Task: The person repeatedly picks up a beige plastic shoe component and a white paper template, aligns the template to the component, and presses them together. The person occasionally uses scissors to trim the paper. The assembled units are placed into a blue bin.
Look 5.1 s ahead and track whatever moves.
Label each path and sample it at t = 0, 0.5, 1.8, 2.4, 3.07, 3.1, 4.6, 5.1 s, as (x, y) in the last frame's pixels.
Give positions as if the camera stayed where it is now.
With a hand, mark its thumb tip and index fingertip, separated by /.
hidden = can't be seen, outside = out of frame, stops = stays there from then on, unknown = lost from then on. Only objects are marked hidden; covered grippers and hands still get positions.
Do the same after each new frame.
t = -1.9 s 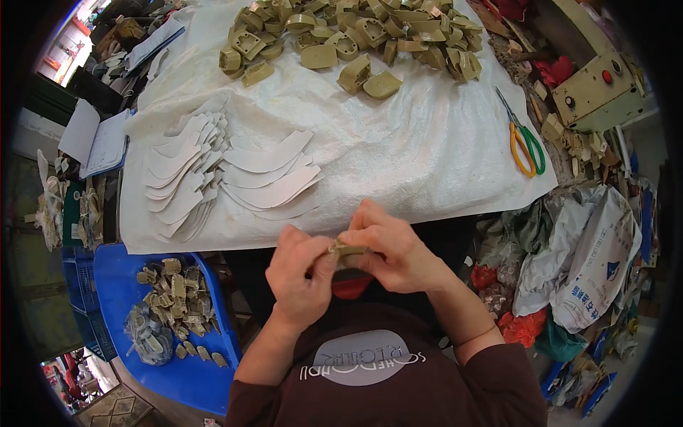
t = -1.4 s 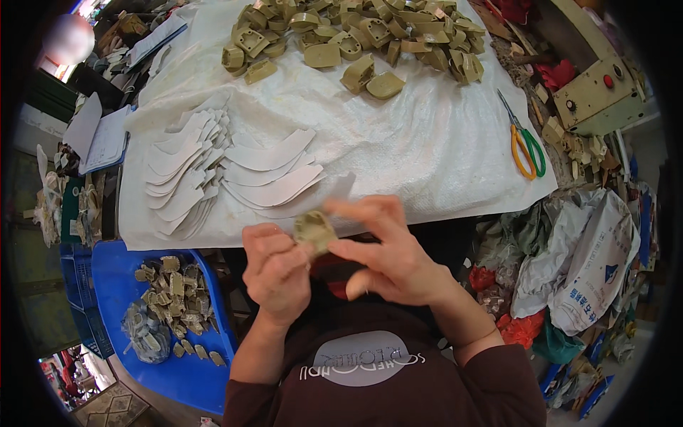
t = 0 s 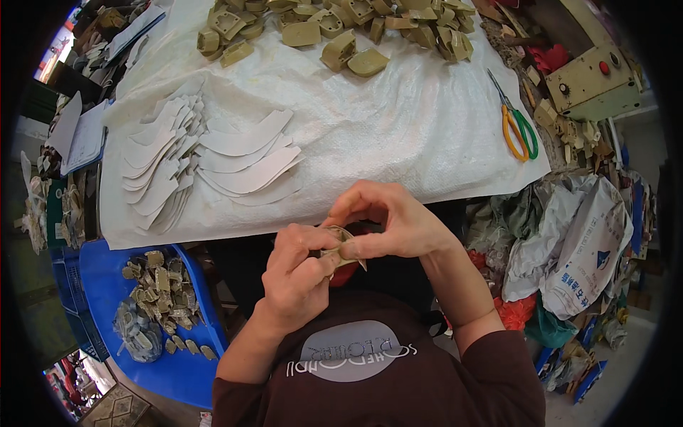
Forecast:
beige plastic shoe heel: (339, 246) (326, 228) (332, 241) (335, 251) (315, 233) (316, 232) (326, 224) (180, 258)
curved white strip with gold face: (347, 233) (342, 248) (327, 217) (323, 237) (304, 222) (309, 223) (330, 198) (181, 250)
left hand: (339, 252)/(332, 257) (328, 235)/(316, 228) (320, 237)/(324, 192) (314, 242)/(299, 188) (295, 263)/(279, 184) (312, 265)/(280, 185) (333, 220)/(309, 206) (193, 262)/(164, 247)
right hand: (346, 248)/(331, 212) (338, 227)/(336, 214) (337, 266)/(344, 211) (326, 241)/(314, 228) (325, 240)/(326, 197) (323, 243)/(326, 203) (336, 213)/(327, 188) (289, 174)/(281, 142)

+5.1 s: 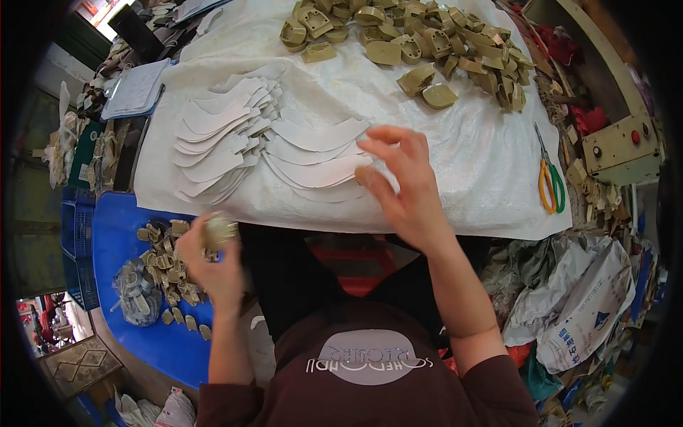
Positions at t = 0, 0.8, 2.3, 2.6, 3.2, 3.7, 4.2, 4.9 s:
beige plastic shoe heel: (219, 233) (178, 247) hidden hidden hidden hidden hidden hidden
beige plastic shoe heel: (439, 96) (439, 96) hidden hidden (428, 240) (395, 249) (398, 251) (381, 251)
beige plastic shoe heel: (416, 79) (416, 79) (411, 115) (416, 122) stops
curved white strip with gold face: (319, 138) (322, 137) (349, 216) (354, 215) (349, 218) (358, 223) (359, 226) (338, 231)
left hand: (228, 240)/(203, 218) (314, 192)/(317, 162) (331, 206)/(357, 199) (338, 208)/(363, 198) (332, 217)/(358, 200) (349, 231)/(377, 219) (345, 230)/(381, 227) (350, 236)/(375, 225)
right hand: (359, 179)/(361, 148) (363, 140)/(359, 138) (446, 127)/(438, 116) (453, 167)/(440, 162) (418, 244)/(443, 221) (396, 240)/(409, 236) (400, 242)/(411, 239) (383, 251)/(393, 247)

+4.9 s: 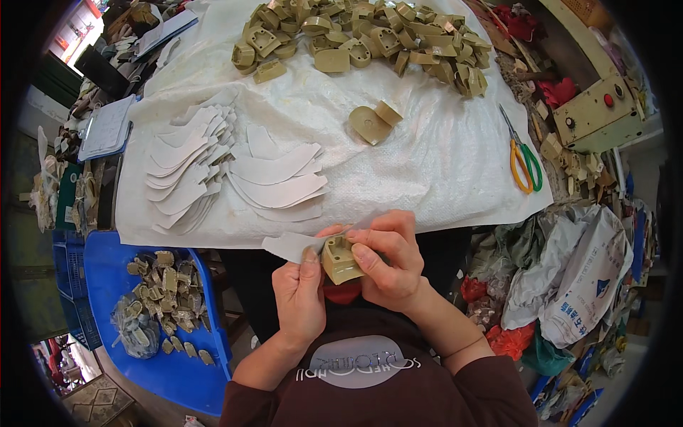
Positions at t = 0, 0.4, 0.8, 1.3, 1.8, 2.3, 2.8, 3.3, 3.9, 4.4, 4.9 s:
beige plastic shoe heel: (343, 259) (344, 245) (343, 241) (355, 265) (308, 238) (352, 269) (354, 255) (356, 261) (355, 248) (364, 249) (346, 257)
curved white strip with gold face: (299, 246) (315, 243) (331, 239) (343, 243) (356, 246) (368, 250) (355, 241) (355, 246) (365, 266) (355, 230) (340, 237)
left hand: (312, 249)/(338, 234) (304, 244)/(316, 230) (327, 252)/(331, 231) (350, 259)/(338, 258) (308, 256)/(304, 257) (342, 282)/(345, 282) (345, 272)/(347, 268) (349, 267)/(346, 269) (355, 254)/(348, 249) (364, 272)/(362, 266) (344, 260)/(335, 207)
right hand: (349, 259)/(353, 255) (354, 257)/(349, 249) (357, 257)/(350, 245) (353, 279)/(348, 261) (351, 280)/(355, 253) (397, 240)/(370, 244) (390, 253)/(355, 241) (359, 262)/(348, 219) (360, 250)/(367, 242) (371, 270)/(359, 223) (346, 281)/(354, 233)

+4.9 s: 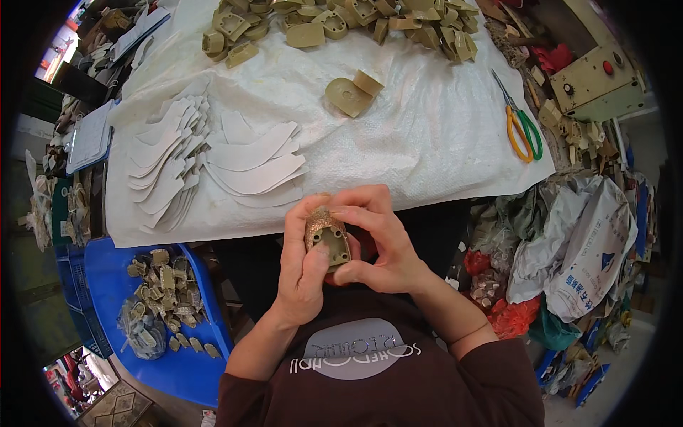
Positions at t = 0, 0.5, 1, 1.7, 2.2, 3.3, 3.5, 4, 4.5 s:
beige plastic shoe heel: (329, 241) (336, 253) (321, 233) (339, 237) (342, 236) (238, 247) (155, 281) (151, 285) hidden
curved white strip with gold face: (320, 221) (319, 239) (309, 215) (332, 255) (347, 251) (242, 236) (154, 272) hidden hidden
curved white strip with gold face: hidden hidden hidden (252, 153) (252, 153) (252, 153) (252, 153) (239, 154) (251, 97)
left hand: (326, 245)/(316, 189) (312, 249)/(300, 189) (306, 232)/(293, 188) (343, 255)/(327, 211) (350, 247)/(324, 218) (251, 251)/(224, 232) (162, 286)/(141, 281) (259, 208)/(258, 179) (272, 203)/(265, 170)
right hand: (332, 267)/(334, 215) (324, 243)/(316, 235) (340, 242)/(320, 198) (355, 210)/(342, 208) (360, 205)/(341, 214) (278, 220)/(270, 196) (278, 168)/(268, 153) (271, 146)/(269, 143) (298, 75)/(290, 87)

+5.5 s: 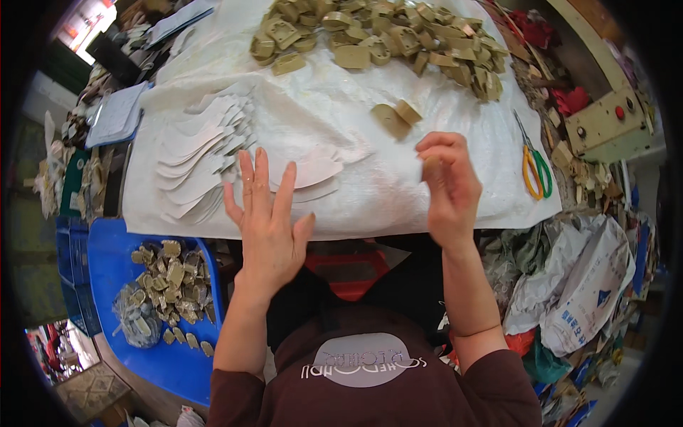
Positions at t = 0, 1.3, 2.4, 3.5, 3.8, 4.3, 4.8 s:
beige plastic shoe heel: (408, 112) (428, 181) (370, 256) (369, 232) (377, 253) (335, 231) (374, 258)
curved white strip with gold face: (326, 162) (345, 187) (324, 242) (351, 237) (351, 218) (350, 188) (389, 241)
left hand: (299, 209)/(295, 179) (331, 183)/(357, 175) (332, 244)/(352, 218) (352, 247)/(350, 228) (372, 252)/(367, 241) (329, 250)/(336, 249) (359, 270)/(363, 271)
right hand: (416, 169)/(420, 164) (429, 187)/(438, 156) (372, 248)/(379, 234) (376, 241)/(371, 225) (371, 267)/(364, 246) (372, 262)/(378, 234) (420, 243)/(396, 237)

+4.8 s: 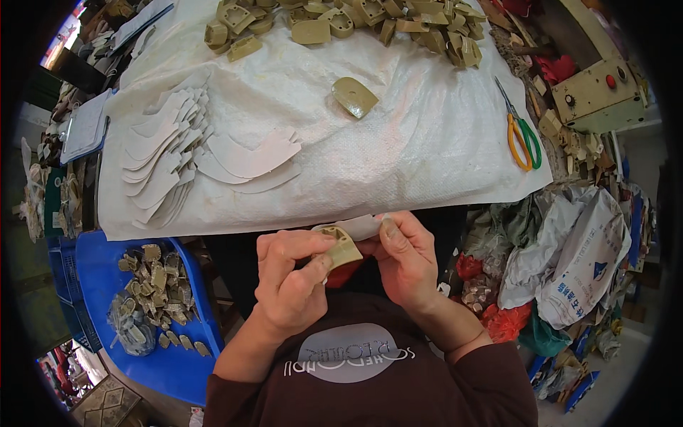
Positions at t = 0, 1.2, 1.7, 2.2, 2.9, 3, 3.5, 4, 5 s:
beige plastic shoe heel: (339, 247) (330, 237) (348, 240) (357, 236) (348, 262) (353, 269) (324, 237) (319, 230) (342, 237)
curved white strip with gold face: (357, 226) (339, 257) (338, 236) (346, 217) (333, 247) (335, 257) (311, 223) (309, 217) (348, 212)
left hand: (327, 260)/(327, 262) (325, 236)/(313, 220) (350, 241)/(342, 233) (355, 265)/(352, 257) (311, 260)/(334, 195) (328, 268)/(334, 198) (313, 232)/(300, 186) (303, 261)/(296, 181) (349, 244)/(327, 218)
right hand: (391, 226)/(364, 221) (355, 225)/(343, 190) (345, 230)/(353, 215) (359, 256)/(353, 192) (336, 229)/(327, 233) (334, 244)/(331, 245) (342, 247)/(319, 205) (324, 247)/(337, 206) (363, 202)/(344, 210)

